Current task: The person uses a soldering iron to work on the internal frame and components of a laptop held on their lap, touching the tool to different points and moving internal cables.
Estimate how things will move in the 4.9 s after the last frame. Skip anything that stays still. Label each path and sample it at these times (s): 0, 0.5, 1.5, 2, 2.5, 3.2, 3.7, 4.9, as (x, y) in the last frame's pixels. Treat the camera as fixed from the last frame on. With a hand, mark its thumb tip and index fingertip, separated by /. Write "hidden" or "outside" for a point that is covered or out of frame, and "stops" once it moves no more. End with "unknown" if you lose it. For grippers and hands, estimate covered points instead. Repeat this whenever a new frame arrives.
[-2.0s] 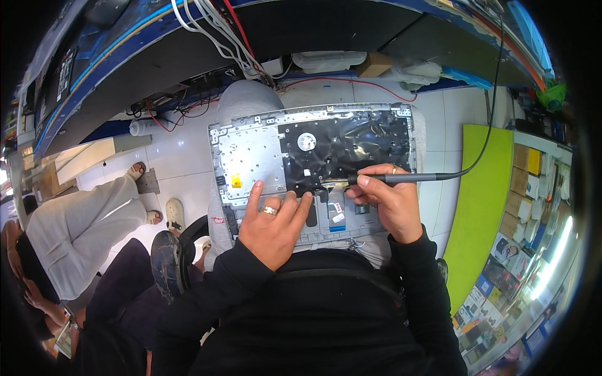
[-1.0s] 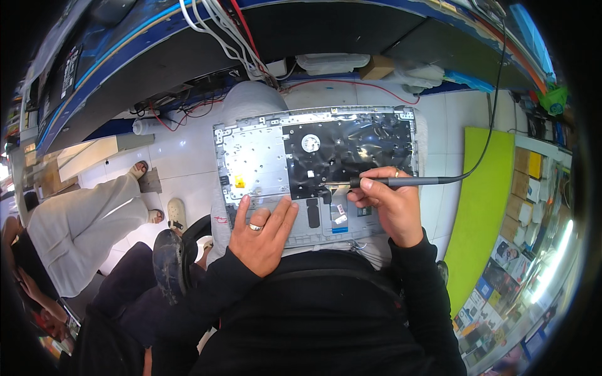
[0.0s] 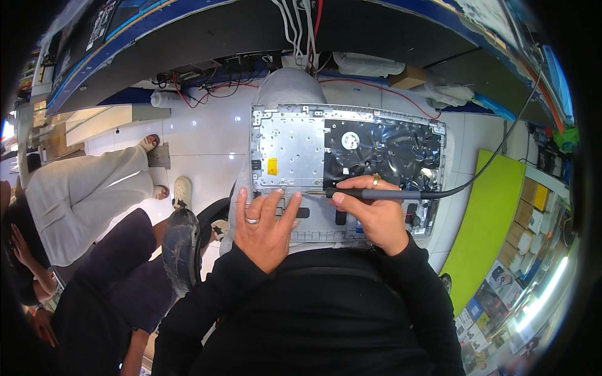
grey corded soldering iron: (371, 195) (366, 191) (371, 185) stops
right hand: (337, 197)/(339, 188) (333, 199)/(335, 187) (336, 187)/(336, 183) stops

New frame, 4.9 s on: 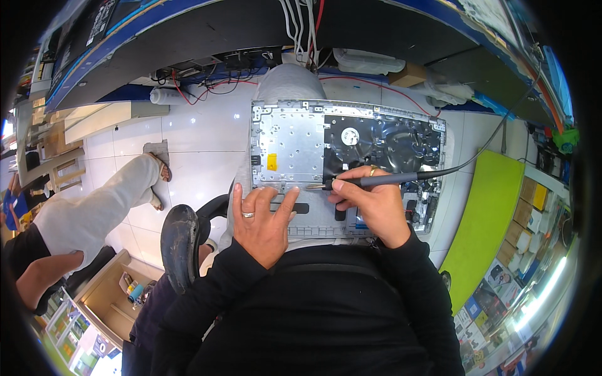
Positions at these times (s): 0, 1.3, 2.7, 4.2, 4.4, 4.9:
grey corded soldering iron: (372, 181) (373, 185) (372, 179) (371, 185) (372, 186) (367, 193)

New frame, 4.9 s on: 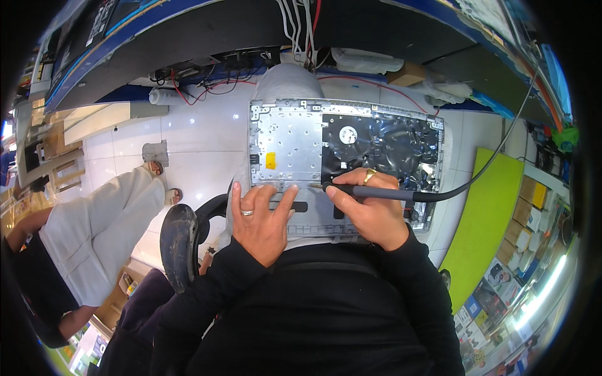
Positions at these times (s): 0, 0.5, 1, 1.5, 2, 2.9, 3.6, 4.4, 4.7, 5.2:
grey corded soldering iron: (366, 192) (393, 188) (549, 85) (517, 138) (378, 165) (363, 161) stops
right hand: (333, 190)/(340, 182) (353, 186)/(356, 179) (525, 41)/(519, 42) (497, 127)/(487, 116) (340, 177)/(342, 170) (329, 175)/(331, 169) stops

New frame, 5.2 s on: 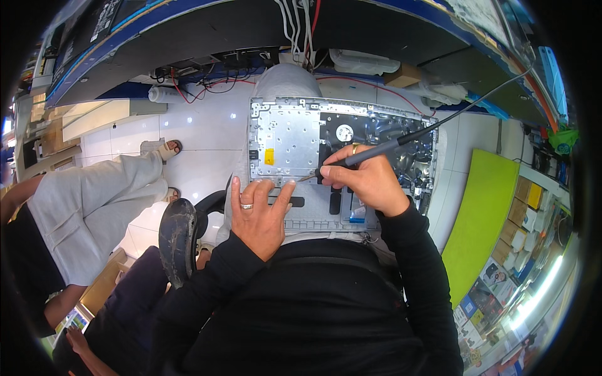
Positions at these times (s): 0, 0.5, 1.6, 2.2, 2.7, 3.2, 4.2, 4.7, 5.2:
grey corded soldering iron: (357, 158) (358, 154) (374, 161) (363, 172) (379, 185) (390, 181) (411, 174) (417, 174) (417, 175)
right hand: (324, 171)/(327, 167) (325, 166)/(328, 165) (338, 169)/(339, 166) (328, 180)/(330, 173) (339, 187)/(342, 174) (356, 185)/(356, 175) (386, 169)/(383, 166) (396, 169)/(392, 166) (395, 170)/(390, 166)

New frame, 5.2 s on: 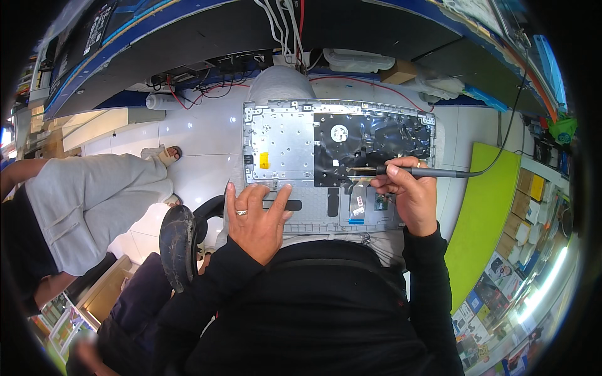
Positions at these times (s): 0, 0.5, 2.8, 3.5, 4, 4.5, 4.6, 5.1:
grey corded soldering iron: (415, 172) (414, 172) (368, 173) (359, 174) (357, 171) (357, 171) (361, 172) (360, 176)
right hand: (392, 168)/(387, 164) (391, 168)/(387, 165) (331, 177)/(333, 173) (323, 178)/(327, 176) (322, 174)/(325, 175) (324, 173)/(326, 173) (326, 173)/(327, 174) (325, 178)/(328, 175)

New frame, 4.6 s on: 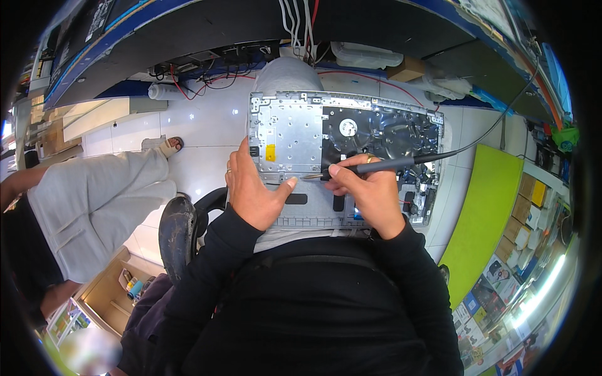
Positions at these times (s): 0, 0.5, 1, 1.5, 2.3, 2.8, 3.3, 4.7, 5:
grey corded soldering iron: (369, 168) (367, 173) (368, 171) (379, 176) (380, 176) (377, 177) (372, 178) (350, 133) (367, 131)
grey laptop top case with keyboard backplate: (344, 162) (344, 162) (344, 162) (345, 162) (345, 162) (344, 162) (345, 162) (346, 155) (364, 153)
right hand: (333, 168)/(334, 169) (332, 173)/(334, 170) (334, 172)/(335, 168) (344, 174)/(345, 170) (344, 174)/(344, 170) (341, 177)/(343, 171) (337, 180)/(340, 175) (313, 162)/(319, 151) (331, 157)/(336, 147)

